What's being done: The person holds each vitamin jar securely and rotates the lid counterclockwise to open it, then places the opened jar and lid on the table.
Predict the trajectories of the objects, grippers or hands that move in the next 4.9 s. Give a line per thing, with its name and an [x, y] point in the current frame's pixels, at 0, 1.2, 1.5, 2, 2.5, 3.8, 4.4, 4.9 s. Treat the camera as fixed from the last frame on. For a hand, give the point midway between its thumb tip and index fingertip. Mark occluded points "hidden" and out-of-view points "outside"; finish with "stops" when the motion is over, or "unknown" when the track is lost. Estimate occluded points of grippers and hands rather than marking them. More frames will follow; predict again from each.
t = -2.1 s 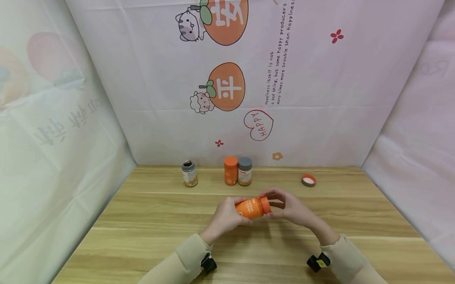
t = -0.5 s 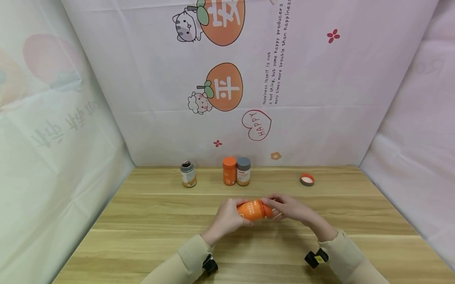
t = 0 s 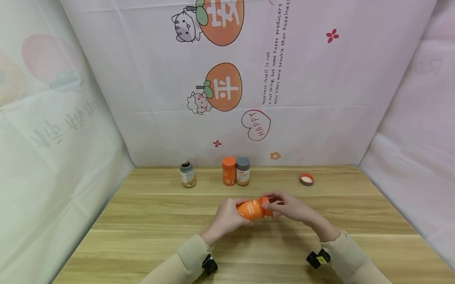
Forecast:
orange vitamin bottle: [250, 210] [250, 209] [251, 208] [249, 207] [248, 204] [238, 199] [232, 197] [226, 195]
orange bottle lid: [267, 207] [267, 204] [268, 203] [268, 202] [268, 201] [272, 201] [274, 202] [276, 200]
left hand: [257, 213] [257, 212] [257, 212] [256, 210] [254, 207] [244, 202] [239, 201] [233, 198]
right hand: [267, 202] [268, 204] [268, 204] [269, 203] [269, 200] [273, 201] [275, 201] [279, 199]

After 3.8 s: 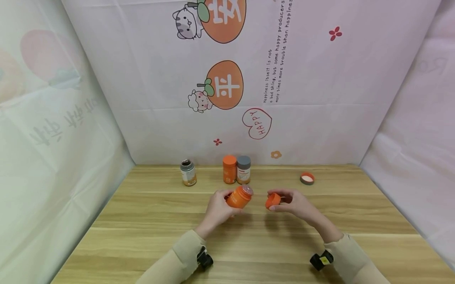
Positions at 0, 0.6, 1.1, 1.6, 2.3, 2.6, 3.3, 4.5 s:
orange vitamin bottle: [239, 198] [232, 196] [227, 194] [221, 192] [212, 187] [208, 187] [201, 185] [190, 183]
orange bottle lid: [273, 200] [274, 201] [277, 199] [280, 199] [286, 198] [289, 198] [296, 197] [306, 192]
left hand: [245, 201] [239, 200] [233, 197] [228, 194] [220, 191] [215, 190] [207, 188] [197, 186]
right hand: [274, 200] [276, 201] [279, 198] [282, 197] [287, 197] [290, 197] [297, 196] [306, 191]

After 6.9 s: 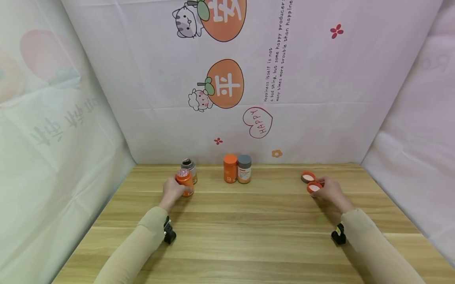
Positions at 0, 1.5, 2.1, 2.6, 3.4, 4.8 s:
left hand: [190, 184] [188, 188] [185, 192] [197, 195] [213, 193] [227, 179]
right hand: [318, 189] [324, 190] [327, 194] [319, 197] [298, 195] [289, 188]

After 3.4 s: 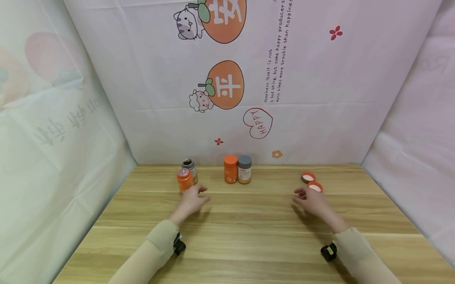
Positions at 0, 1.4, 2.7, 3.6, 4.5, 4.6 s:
left hand: [213, 193] [227, 180] [235, 172] [236, 171] [233, 180] [232, 181]
right hand: [298, 196] [289, 189] [287, 188] stops

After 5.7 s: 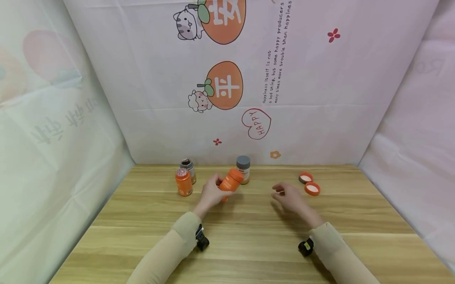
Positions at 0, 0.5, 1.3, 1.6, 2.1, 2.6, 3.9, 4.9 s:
orange vitamin bottle: [230, 185] [233, 189] [237, 197] [239, 198] [243, 202] [247, 204] stops
orange bottle lid: [236, 175] [240, 181] [246, 188] [248, 190] [253, 194] [257, 197] [260, 198] [261, 197]
left hand: [233, 187] [236, 193] [242, 199] [245, 202] [251, 206] [254, 208] [259, 210] [259, 209]
right hand: [277, 191] [272, 192] [262, 191] [261, 190] [259, 188] [256, 189] [258, 193] [258, 196]

